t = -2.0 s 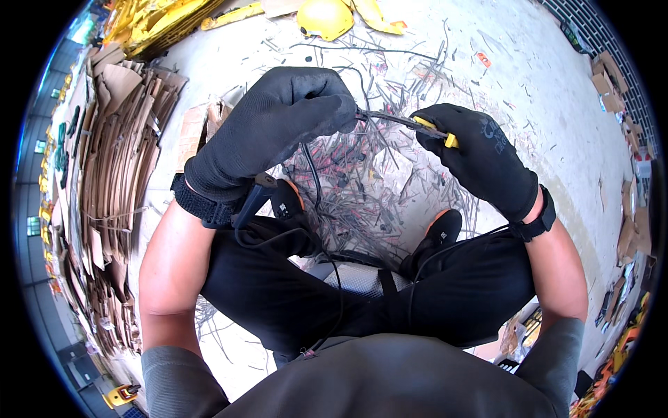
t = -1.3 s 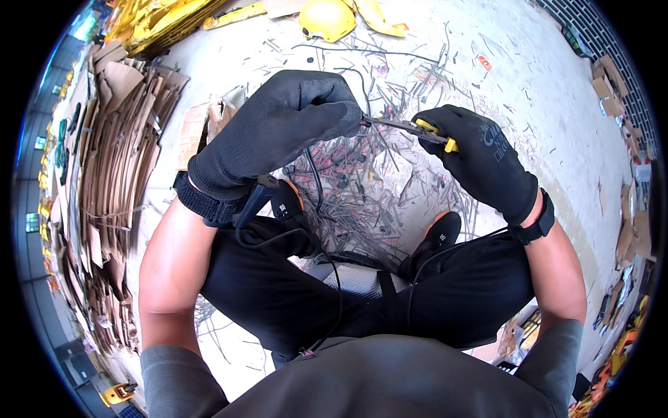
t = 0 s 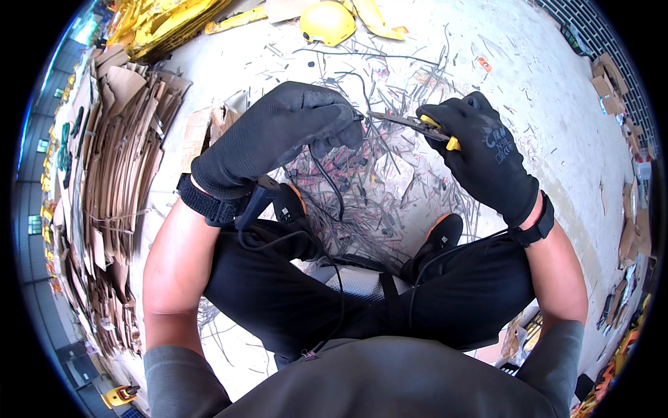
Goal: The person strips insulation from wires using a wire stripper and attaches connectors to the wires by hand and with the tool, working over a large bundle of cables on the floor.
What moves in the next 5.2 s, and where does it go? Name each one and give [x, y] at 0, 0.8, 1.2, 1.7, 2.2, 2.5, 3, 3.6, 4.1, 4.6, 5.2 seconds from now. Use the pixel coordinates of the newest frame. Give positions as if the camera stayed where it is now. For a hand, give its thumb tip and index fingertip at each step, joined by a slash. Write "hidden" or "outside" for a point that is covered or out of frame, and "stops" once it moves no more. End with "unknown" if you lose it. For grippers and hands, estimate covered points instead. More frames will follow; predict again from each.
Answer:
yellow-handled wire stripper: [428, 129] [421, 135] [421, 137] [419, 142] [418, 143] [419, 146] [423, 153] [428, 180] [432, 145] [435, 121] [423, 125]
black cable with red inner wire: [323, 171] [321, 184] [317, 188] [315, 191] [314, 192] [312, 194] [312, 191] [350, 180] [347, 162] [323, 176] [338, 171]
left hand: [351, 109]/[357, 136] [356, 121]/[348, 159] [355, 126]/[338, 160] [343, 135]/[350, 150] [338, 139]/[351, 150] [351, 141]/[344, 165] [344, 153]/[346, 164] [362, 152]/[359, 126] [351, 119]/[356, 108] [358, 109]/[361, 117] [348, 100]/[357, 110]
right hand: [445, 143]/[431, 114] [448, 143]/[431, 116] [446, 146]/[429, 120] [443, 151]/[423, 123] [442, 153]/[421, 123] [443, 154]/[425, 129] [436, 163]/[429, 143] [434, 215]/[437, 234] [424, 177]/[423, 184] [453, 137]/[446, 112] [426, 146]/[423, 130]

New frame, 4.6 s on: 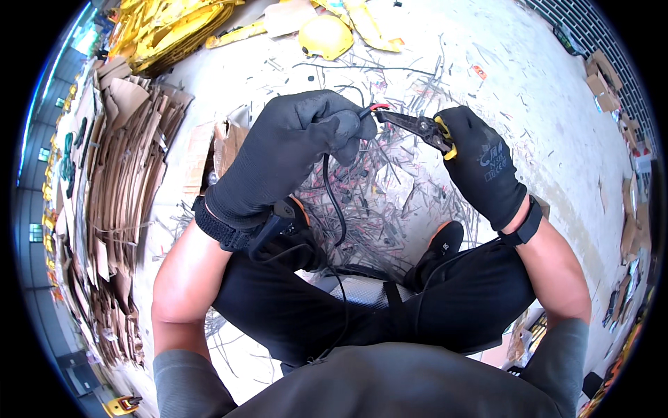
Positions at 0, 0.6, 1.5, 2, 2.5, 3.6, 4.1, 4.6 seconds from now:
yellow-handled wire stripper: [431, 131] [419, 135] [424, 129] [410, 136] [419, 118] [405, 135] [390, 134] [354, 103]
black cable with red inner wire: [328, 186] [341, 182] [345, 189] [351, 176] [352, 177] [374, 142] [364, 144] [370, 192]
left hand: [358, 123]/[361, 130] [348, 115]/[357, 124] [371, 125]/[365, 146] [358, 116]/[350, 126] [349, 107]/[351, 133] [341, 84]/[350, 105] [330, 80]/[336, 87] [308, 52]/[314, 54]
right hand: [449, 145]/[441, 122] [423, 155]/[420, 140] [436, 143]/[425, 123] [412, 157]/[413, 141] [434, 130]/[425, 101] [405, 152]/[404, 138] [397, 160]/[404, 147] [348, 126]/[356, 150]

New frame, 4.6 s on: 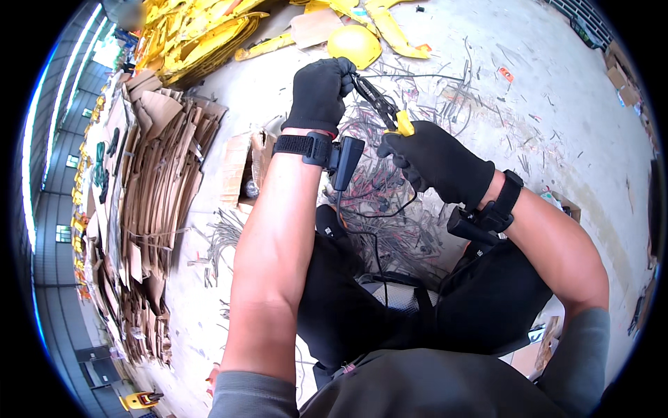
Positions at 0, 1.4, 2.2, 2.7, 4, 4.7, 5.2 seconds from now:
yellow-handled wire stripper: [390, 115] [422, 114] [425, 86] [426, 86] [434, 85] [455, 93] [457, 71]
black cable with red inner wire: [407, 201] [384, 153] [420, 167] [423, 168] [412, 190] [380, 183] [432, 177]
left hand: [342, 66]/[347, 68] [376, 71]/[383, 76] [445, 136]/[431, 106] [436, 134]/[412, 119] [446, 155]/[443, 121] [399, 130]/[397, 135] [426, 150]/[420, 162]
right hand: [385, 138]/[394, 161] [418, 135]/[416, 151] [434, 97]/[434, 117] [428, 101]/[428, 110] [428, 101]/[424, 102] [457, 103]/[459, 112] [462, 80]/[454, 98]

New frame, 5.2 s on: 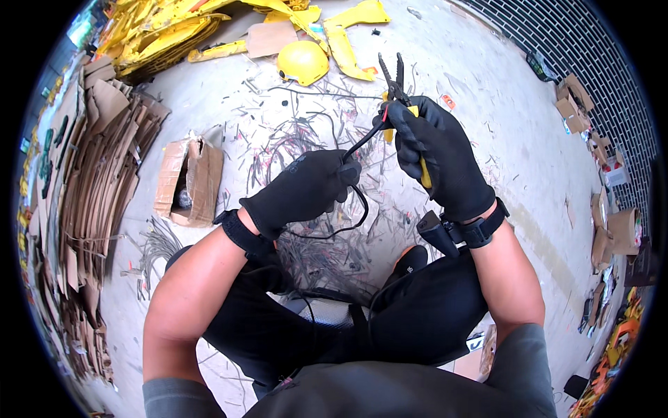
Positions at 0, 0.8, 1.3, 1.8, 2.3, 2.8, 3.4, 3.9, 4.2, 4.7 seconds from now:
yellow-handled wire stripper: [398, 97] [383, 97] [383, 101] [375, 116] [386, 108] [391, 109] [405, 166] [397, 173] [385, 154] [367, 80]
black cable with red inner wire: [361, 196] [369, 205] [363, 211] [369, 200] [367, 189] [379, 182] [365, 199] [360, 207] [364, 194] [346, 141]
left hand: [357, 171]/[351, 182] [367, 162]/[368, 152] [367, 151]/[369, 158] [368, 166]/[357, 156] [350, 155]/[364, 130] [369, 151]/[365, 134] [369, 137]/[370, 123] [361, 122]/[352, 123] [341, 89]/[333, 97] [311, 80]/[314, 82]
right hand: [400, 107]/[390, 123] [395, 121]/[374, 117] [394, 136]/[374, 128] [384, 144]/[371, 150] [379, 145]/[372, 140] [383, 134]/[370, 129] [385, 115]/[375, 127] [377, 124]/[359, 131] [365, 93]/[357, 101] [357, 88]/[347, 95]

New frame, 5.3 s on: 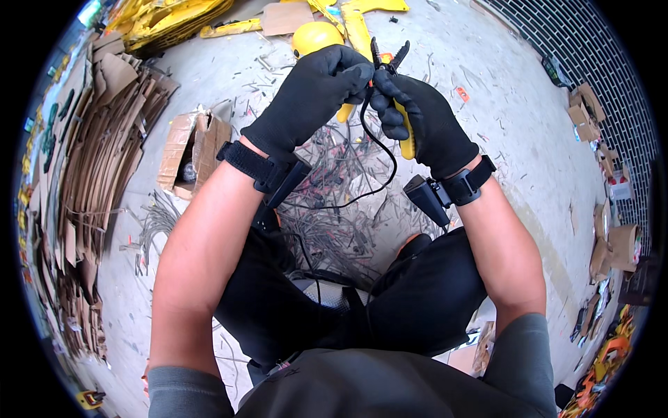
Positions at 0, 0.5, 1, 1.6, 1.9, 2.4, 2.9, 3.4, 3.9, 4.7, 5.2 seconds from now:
yellow-handled wire stripper: [386, 75] [403, 63] [389, 66] [382, 143] [367, 161] [359, 204] [348, 172] [378, 159] [339, 197] stops
black cable with red inner wire: [374, 136] [362, 157] [351, 168] [367, 152] [368, 150] [381, 155] [333, 134] [353, 114] [344, 124] [377, 151] [376, 153]
left hand: [368, 68]/[374, 70] [378, 87]/[376, 86] [369, 75]/[374, 78] [389, 45]/[396, 69] [360, 52]/[369, 67] [365, 53]/[371, 78] [262, 35]/[262, 43] [308, 63]/[325, 56] [349, 86]/[354, 72] [372, 105]/[386, 71] [372, 106]/[381, 77]
right hand: [389, 75]/[374, 92] [403, 66]/[391, 88] [395, 72]/[383, 88] [397, 73]/[381, 97] [371, 63]/[361, 89] [383, 61]/[366, 80] [360, 69]/[349, 88] [381, 177]/[384, 177] [386, 97]/[385, 100] [389, 92]/[379, 101] [394, 88]/[380, 98]

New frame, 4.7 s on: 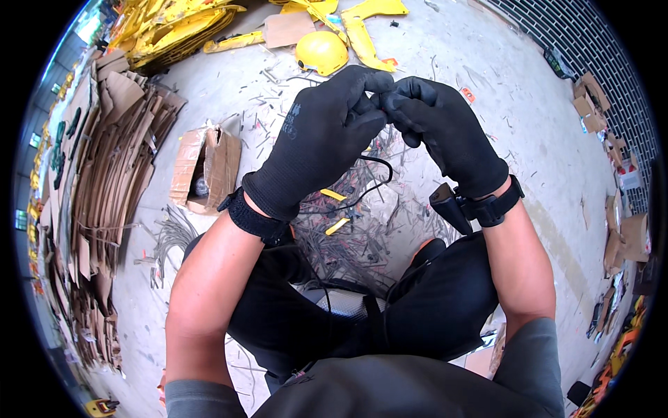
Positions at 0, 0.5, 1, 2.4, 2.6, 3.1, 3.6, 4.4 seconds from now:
black cable with red inner wire: [384, 163] [383, 164] [377, 163] [390, 168] [386, 169] [394, 155] [392, 157] [394, 213]
left hand: [376, 117]/[388, 82] [377, 119]/[383, 89] [377, 109]/[377, 103] [383, 111]/[386, 85] [390, 119]/[396, 84] [403, 119]/[403, 102] [385, 106]/[382, 93] [413, 128]/[404, 120]
right hand: [392, 104]/[383, 113] [397, 99]/[384, 109] [390, 102]/[378, 118] [403, 95]/[391, 101] [400, 130]/[395, 103] [405, 118]/[404, 86] [423, 70]/[395, 92] [421, 128]/[426, 142]

